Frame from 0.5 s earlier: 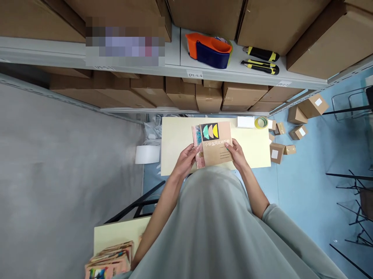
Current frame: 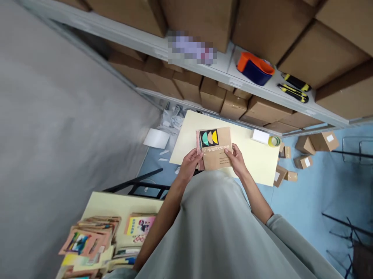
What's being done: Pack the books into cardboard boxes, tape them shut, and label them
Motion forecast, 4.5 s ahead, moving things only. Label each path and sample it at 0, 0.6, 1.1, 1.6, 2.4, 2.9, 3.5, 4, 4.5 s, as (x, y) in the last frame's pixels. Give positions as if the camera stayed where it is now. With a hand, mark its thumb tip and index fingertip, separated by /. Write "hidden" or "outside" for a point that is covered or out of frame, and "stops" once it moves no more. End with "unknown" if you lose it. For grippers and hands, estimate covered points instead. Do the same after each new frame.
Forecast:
pink illustrated book: (199, 150) (69, 260) (112, 259) (80, 278) hidden hidden hidden hidden hidden
tan book with colored half-circles: (216, 148) (119, 205) (105, 231) (150, 176) (234, 156) (236, 149) (231, 157) (224, 153) (225, 159)
left hand: (203, 152)/(204, 150) (111, 228)/(122, 217) (121, 252)/(123, 254) (134, 185)/(153, 175) (227, 151)/(228, 149) (229, 146)/(225, 149) (222, 151)/(220, 155) (218, 154)/(216, 152) (214, 158)/(214, 156)
right hand: (225, 148)/(226, 145) (112, 203)/(122, 191) (99, 227)/(112, 213) (152, 172)/(160, 165) (242, 158)/(243, 155) (246, 156)/(243, 156) (229, 155)/(219, 158) (236, 157)/(231, 156) (237, 161)/(234, 158)

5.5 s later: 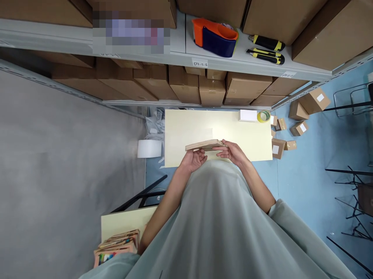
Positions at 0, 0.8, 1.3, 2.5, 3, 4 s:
tan book with colored half-circles: (205, 145) (208, 138) (209, 139) (192, 141) (178, 125) (177, 123)
left hand: (201, 142)/(200, 148) (207, 141)/(207, 138) (201, 145)/(199, 141) (182, 151)/(184, 143) (168, 135)/(166, 129) (162, 152)/(163, 153)
right hand: (220, 139)/(217, 144) (213, 146)/(210, 143) (217, 145)/(214, 140) (199, 146)/(198, 144) (186, 134)/(186, 131) (207, 150)/(208, 151)

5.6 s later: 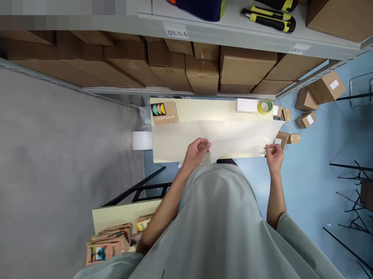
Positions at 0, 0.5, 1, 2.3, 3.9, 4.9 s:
tan book with colored half-circles: (164, 113) (164, 113) (164, 113) (164, 113) (188, 103) (250, 135)
left hand: (213, 143)/(209, 144) (217, 142)/(217, 138) (215, 150)/(201, 135) (206, 142)/(197, 134) (189, 102)/(180, 94) (252, 131)/(243, 132)
right hand: (267, 145)/(269, 148) (271, 141)/(272, 142) (263, 141)/(266, 138) (246, 137)/(256, 131) (246, 138)/(254, 131) (247, 139)/(250, 131)

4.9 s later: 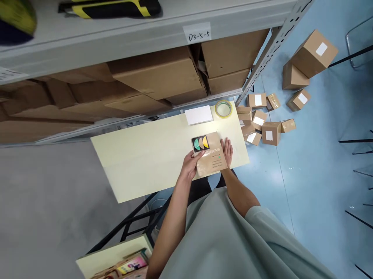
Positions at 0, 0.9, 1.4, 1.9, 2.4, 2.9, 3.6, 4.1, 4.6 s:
tan book with colored half-circles: (209, 153) (222, 152) (221, 148) (221, 149) (222, 149) (220, 152) (196, 157) (197, 156) (189, 160)
translucent white foam wrap sheet: (166, 167) (166, 167) (168, 167) (169, 169) (167, 168) (160, 170) (156, 170) (156, 169) (150, 172)
left hand: (205, 151)/(202, 150) (215, 150)/(214, 151) (212, 149)/(211, 146) (213, 154)/(212, 150) (213, 154)/(212, 150) (211, 155)/(210, 151) (185, 159)/(188, 159) (185, 158)/(187, 158) (185, 159)/(188, 154)
right hand: (219, 150)/(221, 140) (231, 150)/(232, 147) (230, 148)/(231, 145) (233, 146)/(234, 147) (235, 146)/(234, 148) (231, 149)/(233, 151) (203, 161)/(200, 158) (205, 155)/(210, 153) (188, 165)/(194, 163)

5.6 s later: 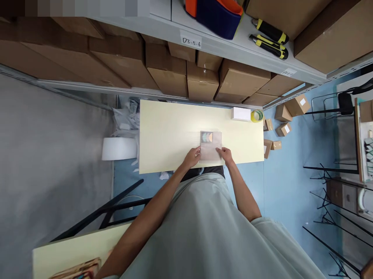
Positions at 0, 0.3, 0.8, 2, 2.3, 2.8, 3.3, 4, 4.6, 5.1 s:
tan book with colored half-circles: (210, 146) (214, 146) (220, 147) (224, 145) (221, 146) (202, 146) (199, 148) (220, 148) (201, 148) (222, 147)
left hand: (200, 154)/(202, 147) (206, 154)/(206, 148) (214, 153)/(214, 148) (212, 151)/(214, 148) (214, 153)/(215, 150) (191, 148)/(193, 147) (189, 150)/(191, 150) (215, 154)/(215, 149) (188, 150)/(192, 149) (221, 159)/(224, 154)

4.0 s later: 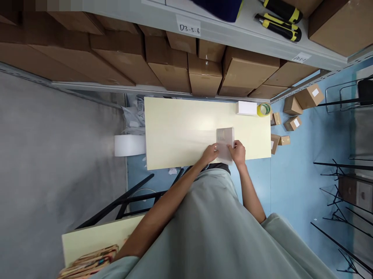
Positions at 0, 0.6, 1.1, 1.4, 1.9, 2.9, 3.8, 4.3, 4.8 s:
tan book with colored half-circles: (225, 144) (206, 144) (227, 143) stops
translucent white foam wrap sheet: (186, 145) (178, 145) (186, 144) (186, 144) (180, 144) stops
yellow and black utility knife: (279, 27) (279, 27) (279, 27) (279, 27) (279, 27) (238, 101) (219, 141) (215, 136) (215, 135)
left hand: (220, 150)/(220, 145) (193, 146)/(197, 145) (226, 155)/(229, 150) (216, 150)/(207, 132) (205, 155)/(197, 127) (207, 156)/(197, 129) (212, 148)/(208, 131) (208, 143)/(207, 132) (208, 143)/(207, 132)
right hand: (228, 144)/(230, 145) (213, 145)/(215, 143) (237, 136)/(233, 140) (236, 137)/(237, 138) (273, 69)/(275, 61) (236, 105)/(237, 99) (219, 144)/(218, 137) (214, 138)/(215, 132) (215, 137)/(214, 132)

